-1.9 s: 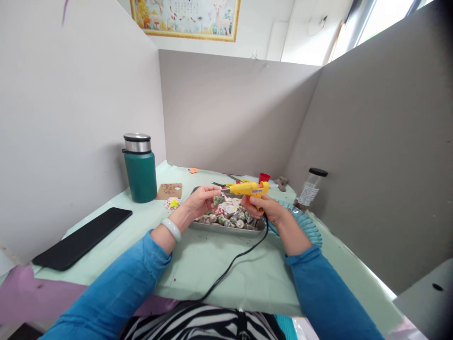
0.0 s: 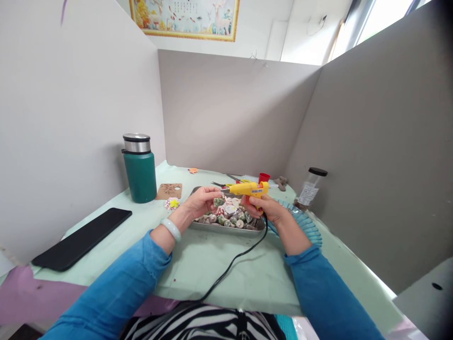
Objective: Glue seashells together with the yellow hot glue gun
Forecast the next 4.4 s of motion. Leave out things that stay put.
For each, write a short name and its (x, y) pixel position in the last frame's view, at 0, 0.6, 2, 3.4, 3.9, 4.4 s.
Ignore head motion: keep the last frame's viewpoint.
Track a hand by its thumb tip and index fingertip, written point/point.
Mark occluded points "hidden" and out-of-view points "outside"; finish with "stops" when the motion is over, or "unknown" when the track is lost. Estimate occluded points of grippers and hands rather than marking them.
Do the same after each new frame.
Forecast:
yellow hot glue gun: (251, 190) (251, 191) (252, 188) (235, 215) stops
green and white seashell piece: (219, 199) (218, 197) (215, 190) (226, 189) (230, 190) (230, 193)
left hand: (224, 195)/(220, 196) (223, 192)/(220, 193) (219, 185)/(215, 188) (223, 186)/(219, 187) (227, 190)/(224, 194) (228, 192)/(223, 198)
right hand: (249, 200)/(242, 204) (250, 202)/(244, 208) (249, 198)/(244, 201) (231, 193)/(229, 188) (233, 195)/(233, 186) (233, 199)/(230, 189)

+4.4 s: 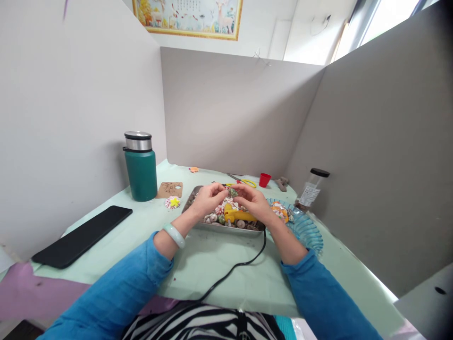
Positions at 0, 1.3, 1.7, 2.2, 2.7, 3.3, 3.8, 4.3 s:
left hand: (229, 192)/(224, 197) (228, 196)/(224, 201) (228, 192)/(225, 197) (234, 197)/(230, 188) stops

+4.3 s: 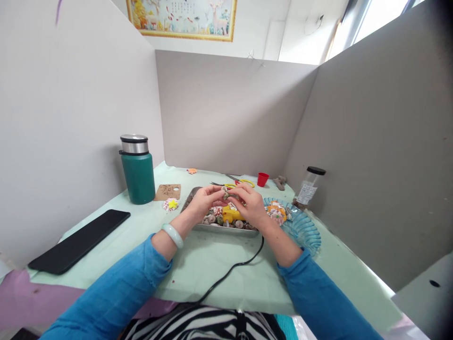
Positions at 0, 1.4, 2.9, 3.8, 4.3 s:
left hand: (227, 192)/(226, 191) (228, 196)/(229, 192) (230, 202)/(229, 191) (230, 202)/(232, 188) (227, 194)/(228, 186)

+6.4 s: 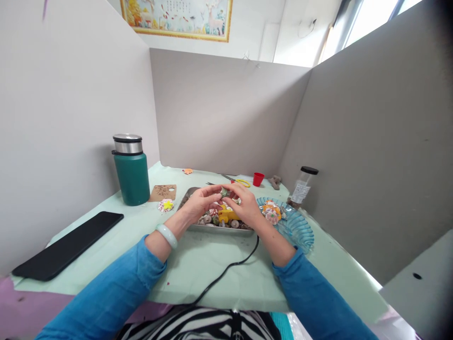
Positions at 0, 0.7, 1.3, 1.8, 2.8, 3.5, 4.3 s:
green and white seashell piece: (224, 193) (225, 193) (258, 190) (290, 209) (290, 211) (288, 212) (287, 214)
left hand: (222, 196)/(225, 188) (222, 194)/(226, 189) (223, 195)/(226, 191) (223, 196)/(226, 195) (223, 197)/(226, 196) (196, 178)/(198, 184) (198, 212)/(206, 211)
right hand: (225, 198)/(221, 187) (223, 200)/(221, 189) (258, 196)/(255, 185) (294, 215)/(289, 210) (290, 218)/(291, 210) (256, 206)/(254, 207) (235, 214)/(232, 213)

